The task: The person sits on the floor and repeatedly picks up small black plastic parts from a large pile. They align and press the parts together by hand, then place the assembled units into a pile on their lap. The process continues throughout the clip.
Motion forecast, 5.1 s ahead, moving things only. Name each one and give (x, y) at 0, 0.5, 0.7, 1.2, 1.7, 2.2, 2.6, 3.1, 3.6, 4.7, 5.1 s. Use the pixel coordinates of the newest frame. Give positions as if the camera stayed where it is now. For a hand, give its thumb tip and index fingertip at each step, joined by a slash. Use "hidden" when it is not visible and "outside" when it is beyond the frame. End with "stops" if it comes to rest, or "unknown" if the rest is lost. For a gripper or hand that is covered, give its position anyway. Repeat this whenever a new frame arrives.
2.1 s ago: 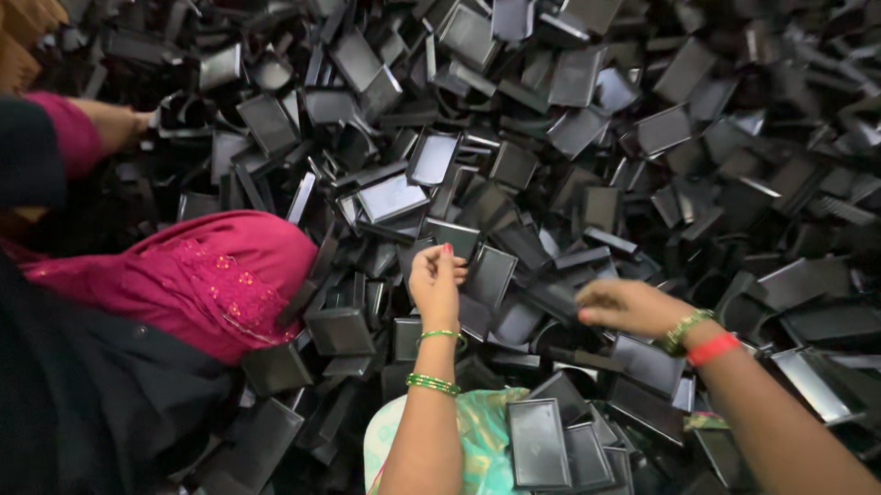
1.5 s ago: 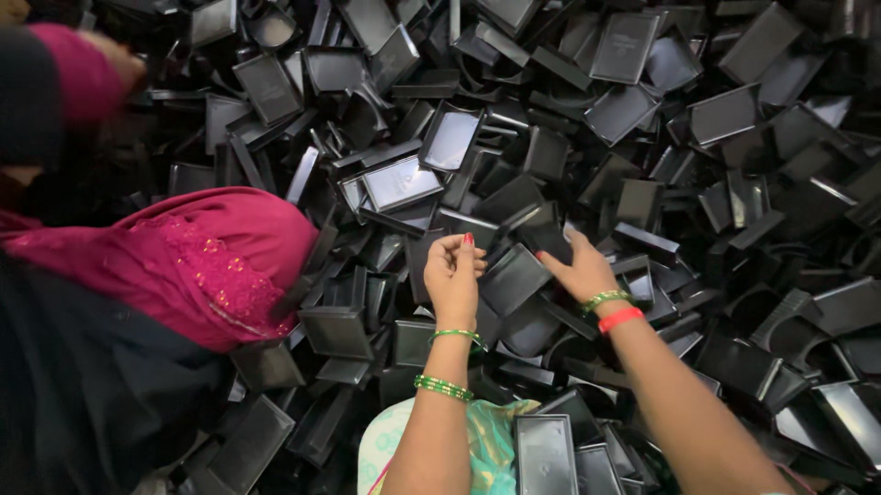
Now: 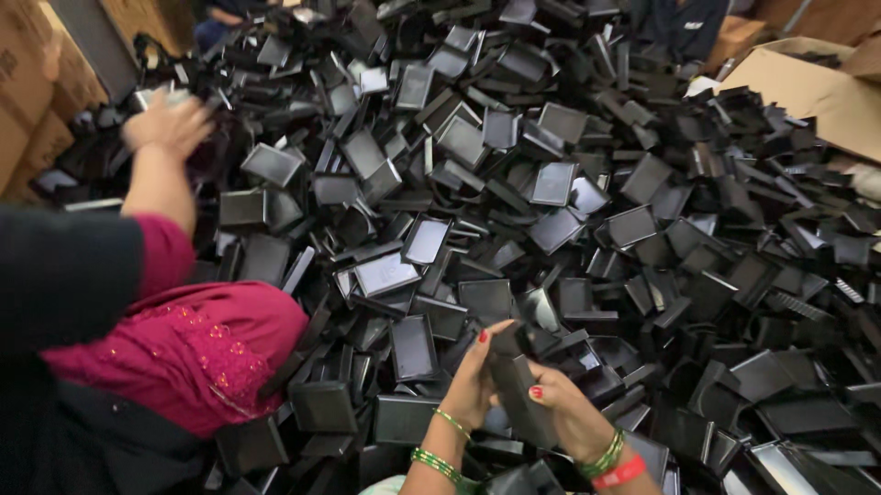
black plastic case: (518, 388) (547, 377) (550, 365) (533, 368) (528, 377) (528, 386) (522, 393) (522, 406) (519, 401) (543, 394) (524, 387)
left hand: (483, 333)/(514, 326) (486, 337)/(527, 357) (485, 340)/(533, 346) (491, 345)/(521, 347) (487, 351)/(539, 360) (491, 357)/(511, 351) (486, 359)/(498, 355) (488, 362)/(507, 367) (482, 362)/(503, 366) (522, 368)/(521, 368) (504, 356)/(505, 363)
right hand: (535, 387)/(500, 372) (582, 354)/(548, 339) (547, 363)/(592, 322) (527, 385)/(540, 348) (518, 389)/(530, 344) (522, 394)/(524, 352) (516, 400)/(518, 352) (514, 410)/(509, 365) (509, 405)/(511, 362) (551, 358)/(555, 367) (539, 361)/(541, 369)

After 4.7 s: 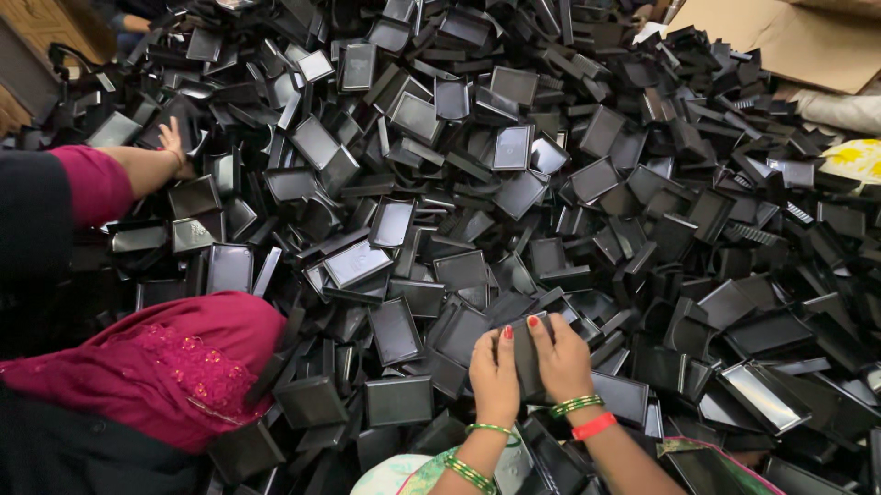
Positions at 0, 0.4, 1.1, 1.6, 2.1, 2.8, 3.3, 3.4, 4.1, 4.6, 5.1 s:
black plastic case: (529, 355) (509, 351) outside hidden hidden hidden hidden hidden hidden hidden hidden
black ribbed plastic case: hidden hidden hidden hidden (644, 275) (475, 331) (525, 344) (524, 344) (518, 364) (529, 346) (557, 363)
left hand: (505, 333)/(505, 334) (487, 325)/(489, 332) (491, 330)/(503, 336) (475, 320)/(479, 328) (472, 312)/(474, 318) (452, 310)/(470, 307) (535, 348)/(512, 312) (532, 349)/(510, 311) (501, 324)/(508, 308) (525, 338)/(517, 322) (543, 360)/(537, 343)
right hand: (531, 319)/(537, 328) (520, 324)/(524, 332) outside (587, 310)/(604, 273) (621, 279)/(632, 259) (506, 385)/(504, 375) (536, 341)/(539, 305) (535, 347)/(536, 304) (525, 366)/(526, 319) (519, 368)/(531, 316) (574, 338)/(579, 347)

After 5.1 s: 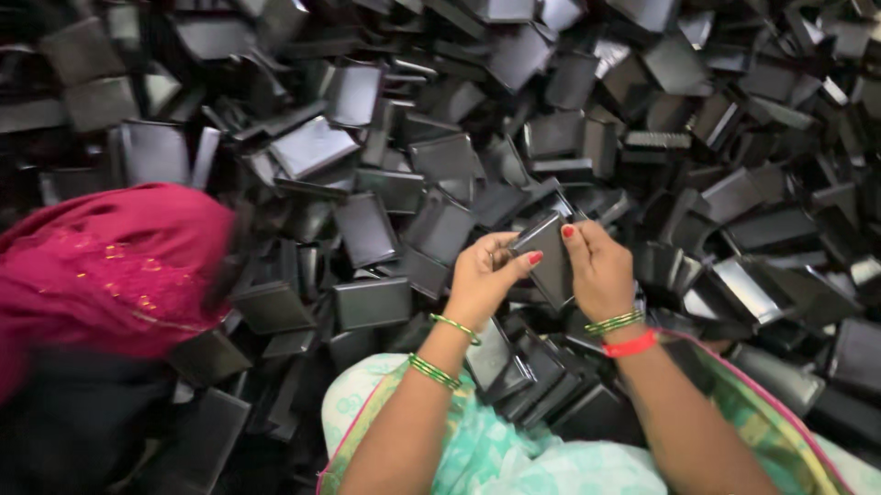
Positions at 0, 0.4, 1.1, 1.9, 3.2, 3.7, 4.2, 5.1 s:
black ribbed plastic case: (546, 258) (600, 439) hidden hidden hidden hidden hidden (534, 420)
black ribbed plastic case: hidden hidden hidden (496, 221) (523, 223) (515, 234) (520, 233) (576, 260)
left hand: (532, 257)/(526, 238) (485, 235)/(484, 228) (497, 227)/(487, 223) (515, 240)/(468, 192) (490, 209)/(513, 213) (492, 214)/(513, 210) (497, 214)/(521, 216) (549, 281)/(543, 258)
right hand: (568, 233)/(571, 242) (593, 436)/(591, 405) (639, 172)/(644, 117) (510, 209)/(496, 203) (520, 216)/(527, 176) (515, 225)/(521, 189) (518, 220)/(519, 192) (585, 236)/(580, 244)

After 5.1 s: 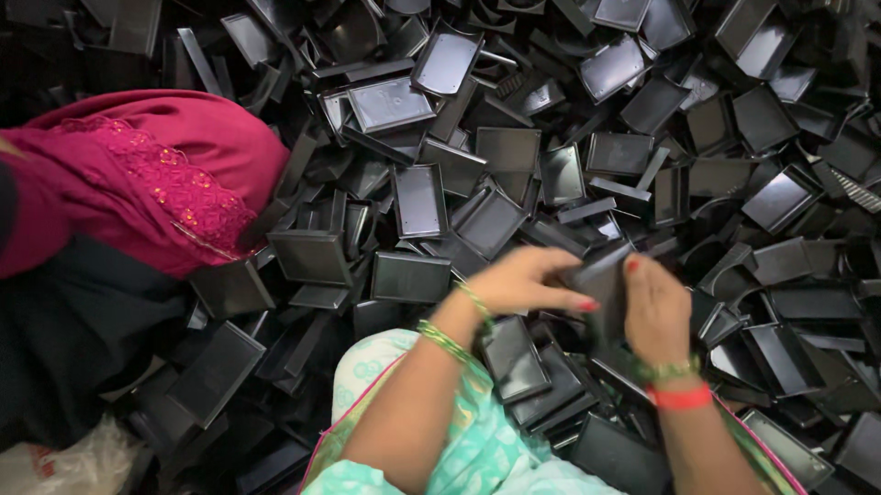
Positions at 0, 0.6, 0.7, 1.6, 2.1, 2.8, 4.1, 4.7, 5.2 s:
black ribbed plastic case: (606, 286) (627, 449) (627, 449) (627, 449) (627, 449) (627, 449) (627, 449) hidden hidden
black plastic tray: hidden (562, 242) (562, 235) (492, 205) (495, 209) (529, 233) (545, 327) hidden hidden
black ribbed plastic cover: hidden hidden hidden (540, 104) (578, 131) (555, 234) (550, 324) hidden hidden
left hand: (587, 299)/(583, 275) (506, 196)/(497, 192) (512, 194)/(502, 191) (436, 164)/(498, 166) (456, 170)/(479, 163) (505, 182)/(542, 192) (495, 180)/(523, 206) (475, 168)/(496, 183) (521, 181)/(493, 165)
right hand: (632, 263)/(621, 270) (582, 224)/(577, 201) (583, 221)/(574, 202) (563, 72)/(564, 87) (605, 123)/(602, 119) (546, 217)/(557, 181) (559, 324)/(548, 290) (531, 80)/(532, 68) (563, 141)/(566, 130)

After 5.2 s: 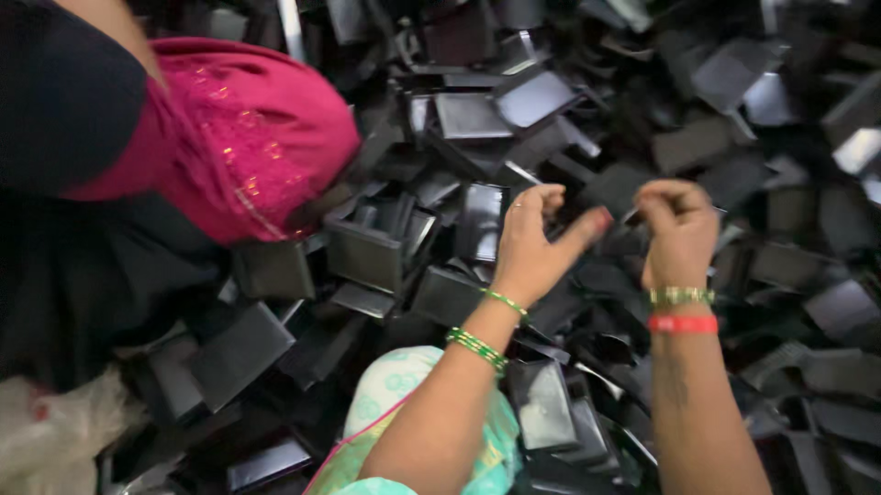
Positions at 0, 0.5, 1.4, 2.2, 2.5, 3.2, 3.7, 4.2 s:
black ribbed plastic case: (617, 199) (577, 219) (613, 257) (604, 260) (622, 292) (567, 443) hidden hidden
black plastic tray: hidden hidden hidden hidden hidden hidden (577, 176) (559, 226)
left hand: (590, 226)/(561, 201) (576, 212)/(563, 193) (602, 248)/(619, 233) (594, 254)/(588, 260) (617, 283)/(614, 281) (567, 259)/(559, 200) (550, 216)/(531, 204) (573, 235)/(559, 206)
right hand: (639, 193)/(645, 183) (604, 202)/(610, 208) (614, 276)/(656, 222) (586, 286)/(635, 238) (661, 264)/(646, 280) (616, 396)/(601, 393) (563, 182)/(584, 141) (564, 257)/(582, 242)

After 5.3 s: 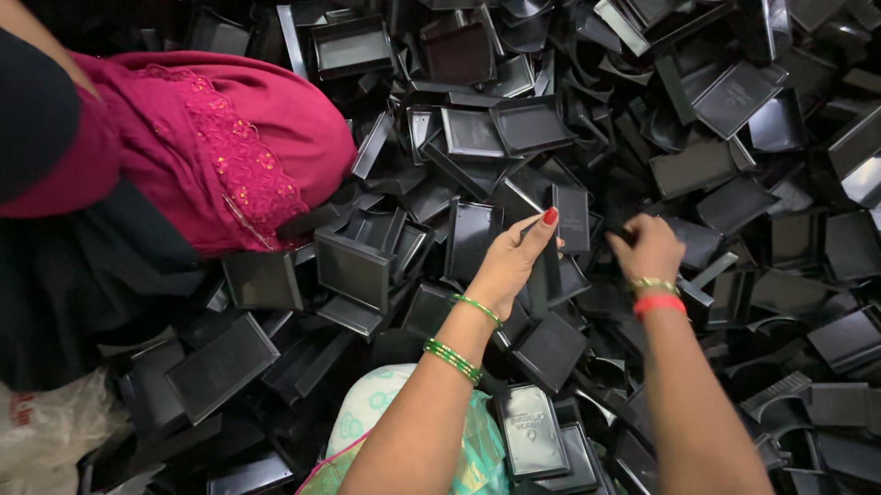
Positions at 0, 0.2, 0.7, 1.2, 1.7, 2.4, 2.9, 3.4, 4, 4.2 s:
black plastic tray: (540, 261) (532, 265) (560, 316) (560, 329) (587, 339) (615, 344) (624, 328) (623, 316) stops
black ribbed plastic cover: (626, 237) (658, 264) (589, 320) (599, 346) (614, 350) (630, 349) (632, 330) (632, 317) stops
left hand: (550, 217)/(557, 228) (549, 219)/(556, 232) (576, 270)/(596, 276) (560, 263)/(604, 295) (587, 285)/(609, 290) (611, 308)/(618, 294) (645, 346)/(621, 301) (641, 325)/(629, 298) (652, 336)/(633, 294) (646, 332)/(632, 290)
right hand: (612, 235)/(633, 221) (651, 276)/(668, 263) (600, 298)/(616, 260) (596, 326)/(622, 286) (611, 332)/(645, 291) (662, 318)/(646, 287) (672, 312)/(655, 289) (658, 294)/(651, 277) (666, 299)/(662, 282) (662, 299)/(660, 285)

